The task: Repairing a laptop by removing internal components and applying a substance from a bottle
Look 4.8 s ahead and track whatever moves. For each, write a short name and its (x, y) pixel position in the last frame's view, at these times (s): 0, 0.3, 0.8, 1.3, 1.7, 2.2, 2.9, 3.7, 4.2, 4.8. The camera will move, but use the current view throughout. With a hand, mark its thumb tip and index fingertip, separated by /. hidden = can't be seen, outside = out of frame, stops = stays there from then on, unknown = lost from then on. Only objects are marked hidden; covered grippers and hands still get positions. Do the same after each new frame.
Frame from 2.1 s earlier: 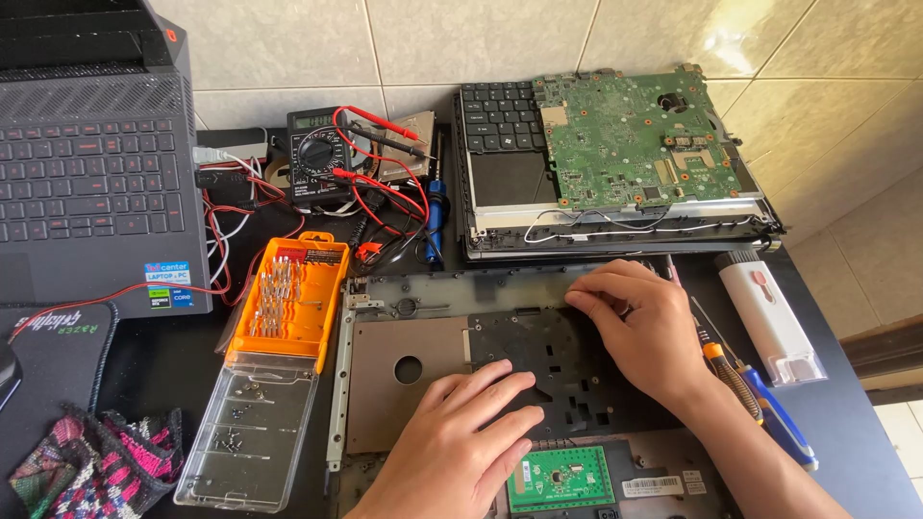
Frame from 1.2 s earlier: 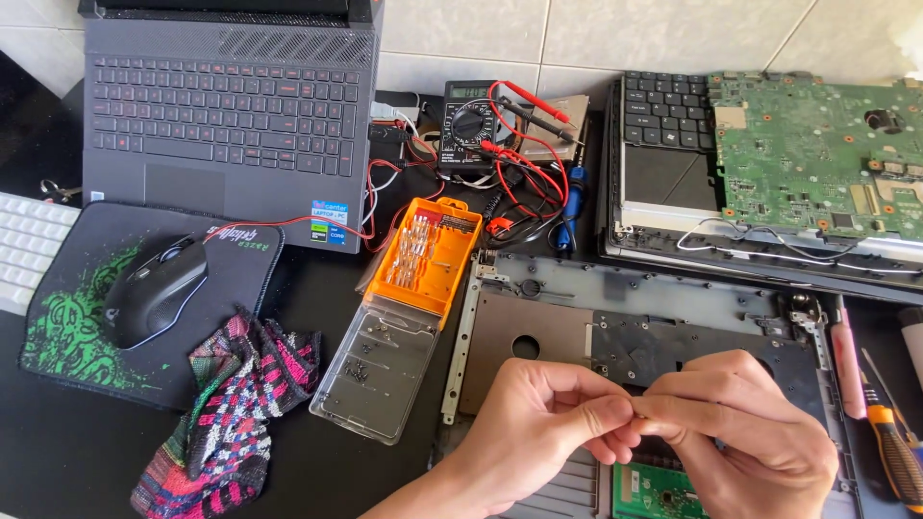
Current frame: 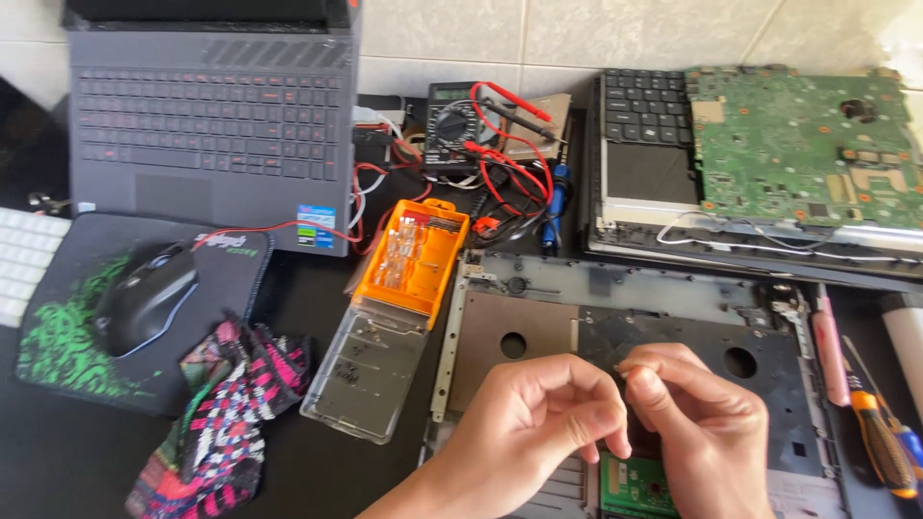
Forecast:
small metal bracket: (622, 373) (616, 379) (604, 381) (600, 382) (599, 382) hidden hidden (557, 345) hidden hidden
left hand: (622, 408)/(620, 423) (445, 428)/(429, 431) (372, 423)/(353, 455) (377, 427)/(360, 460) (323, 433)/(362, 445) (481, 419)/(473, 424) (517, 439)/(508, 445) (552, 424)/(539, 433) (596, 405)/(578, 415) (602, 396)/(612, 370)
right hand: (632, 378)/(623, 384) (622, 384)/(618, 384) (613, 388)/(608, 384) (609, 387)/(604, 388) (608, 388)/(603, 386) (582, 388)/(578, 390) (552, 344)/(548, 340) unknown

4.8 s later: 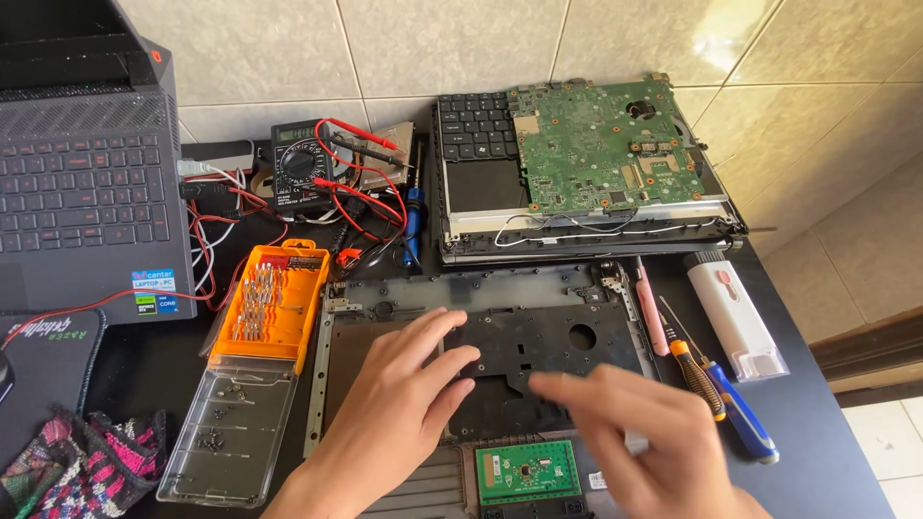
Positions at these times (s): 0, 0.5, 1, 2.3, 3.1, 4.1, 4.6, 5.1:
left hand: (468, 382)/(476, 356) (468, 384)/(471, 354) (469, 382)/(471, 354) (464, 379)/(470, 357) (434, 376)/(435, 370) (417, 369)/(424, 356) (416, 372)/(422, 356) (393, 383)/(396, 366)
right hand: (577, 400)/(534, 388) (568, 376)/(535, 356) (565, 377)/(532, 359) (565, 380)/(530, 362) (565, 378)/(531, 359) (568, 380)/(535, 362) (688, 351)/(686, 322) (694, 366)/(693, 329)

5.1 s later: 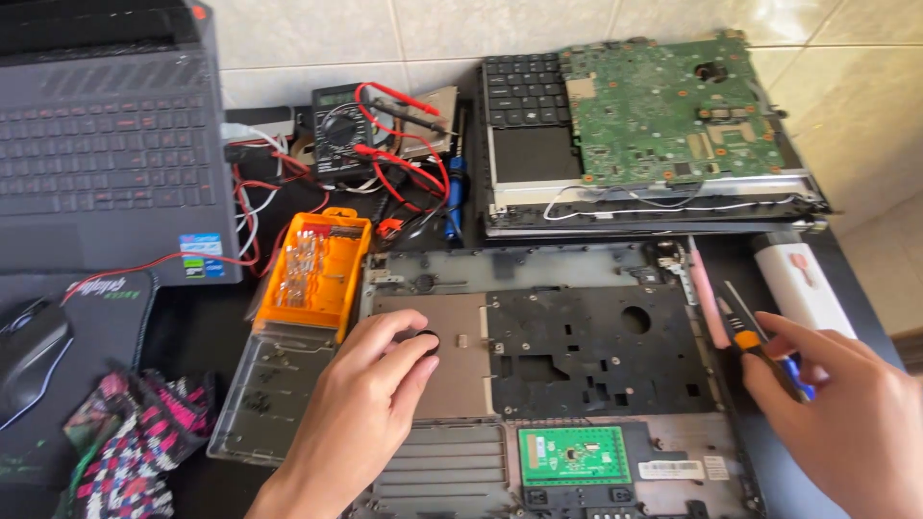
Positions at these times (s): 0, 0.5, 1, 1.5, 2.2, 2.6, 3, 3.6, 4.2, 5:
small metal bracket: (463, 342) (463, 342) (460, 344) hidden hidden hidden hidden (500, 201) stops
left hand: (431, 362)/(434, 345) (399, 347)/(406, 322) (393, 343)/(398, 325) stops
right hand: (756, 362)/(757, 322) (521, 345)/(508, 330) (455, 321)/(439, 334) (464, 320)/(433, 345) (428, 335)/(431, 347) (420, 311)/(420, 318) (511, 184)/(505, 186) (506, 195)/(501, 198) (503, 203)/(498, 204) (510, 187)/(504, 191)

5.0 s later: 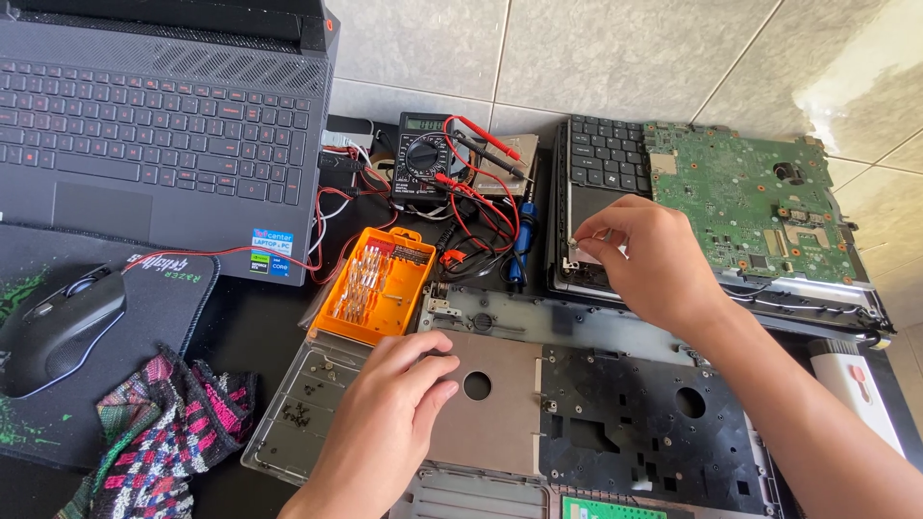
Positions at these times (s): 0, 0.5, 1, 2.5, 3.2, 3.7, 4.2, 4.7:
white cleaning brush: (858, 404) (858, 404) (858, 404) (858, 404) (858, 404) (858, 404) (865, 419) (890, 441)
laptop palmrest chassis with green touchpad board: (593, 440) (593, 440) (593, 440) (593, 440) (593, 447) (610, 482) stops
left hand: (451, 381)/(456, 366) (450, 380)/(456, 366) (462, 392)/(460, 371) (361, 472)/(365, 452) (380, 471)/(390, 459) (407, 474)/(420, 463) (434, 472)/(406, 405) (437, 428)/(375, 354)
right hand: (586, 245)/(579, 247) (595, 238)/(585, 228) (824, 341)/(822, 307) outside/(628, 512) outside (796, 514)/(789, 504) (844, 440)/(882, 419) (859, 471)/(911, 421)

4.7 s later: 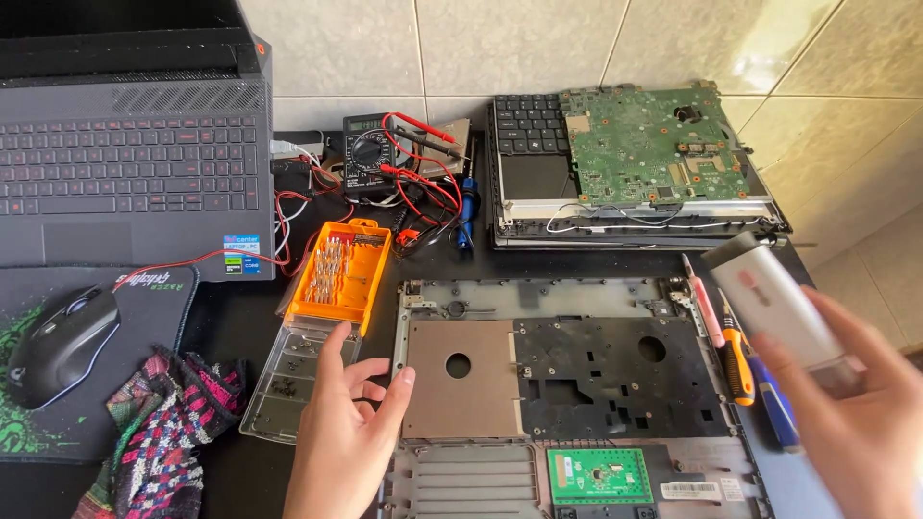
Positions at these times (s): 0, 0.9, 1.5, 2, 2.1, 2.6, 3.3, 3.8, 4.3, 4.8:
white cleaning brush: (779, 314) (506, 340) (474, 269) (440, 363) (437, 391) (451, 359) (498, 394) (520, 339) (548, 275) (520, 307)
left hand: (407, 373)/(348, 326) (479, 451)/(383, 349) (482, 451)/(389, 350) (484, 450)/(376, 348) (483, 453)/(376, 347) (482, 451)/(379, 350) (477, 453)/(395, 347) (475, 437)/(416, 349) (467, 429)/(428, 358) (469, 430)/(427, 361)
right hand: (761, 345)/(796, 297) (511, 339)/(520, 302) (466, 299)/(480, 245) (451, 381)/(429, 338) (445, 413)/(427, 353) (448, 397)/(434, 352) (495, 417)/(483, 372) (525, 373)/(513, 326) (545, 304)/(551, 263) (528, 325)/(533, 276)

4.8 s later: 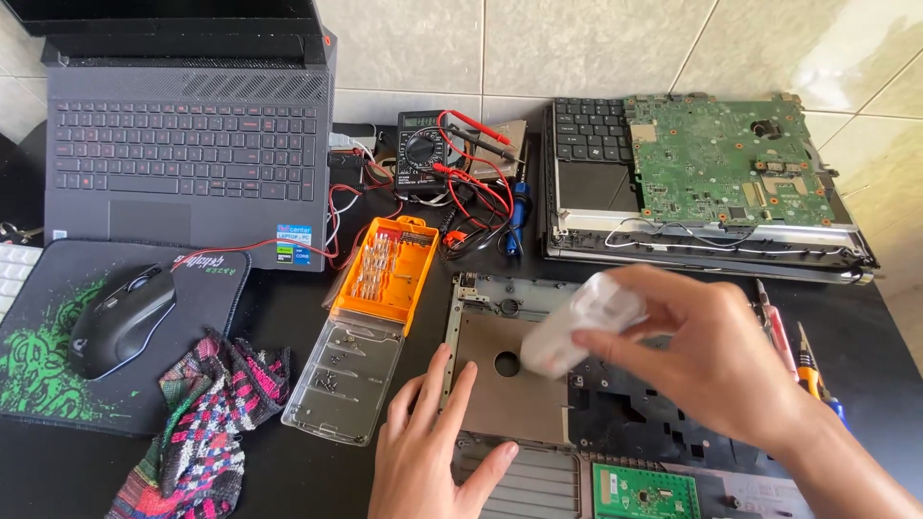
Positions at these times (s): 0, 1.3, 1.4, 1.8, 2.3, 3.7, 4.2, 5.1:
white cleaning brush: (580, 326) (675, 295) (656, 320) (696, 303) (717, 373) (645, 432) (729, 381) (736, 308)
right hand: (587, 346)/(595, 295) (672, 313)/(690, 288) (669, 325)/(683, 300) (700, 319)/(725, 287) (717, 420)/(730, 353) (660, 468)/(645, 402) (744, 394)/(747, 348) (736, 331)/(760, 290)

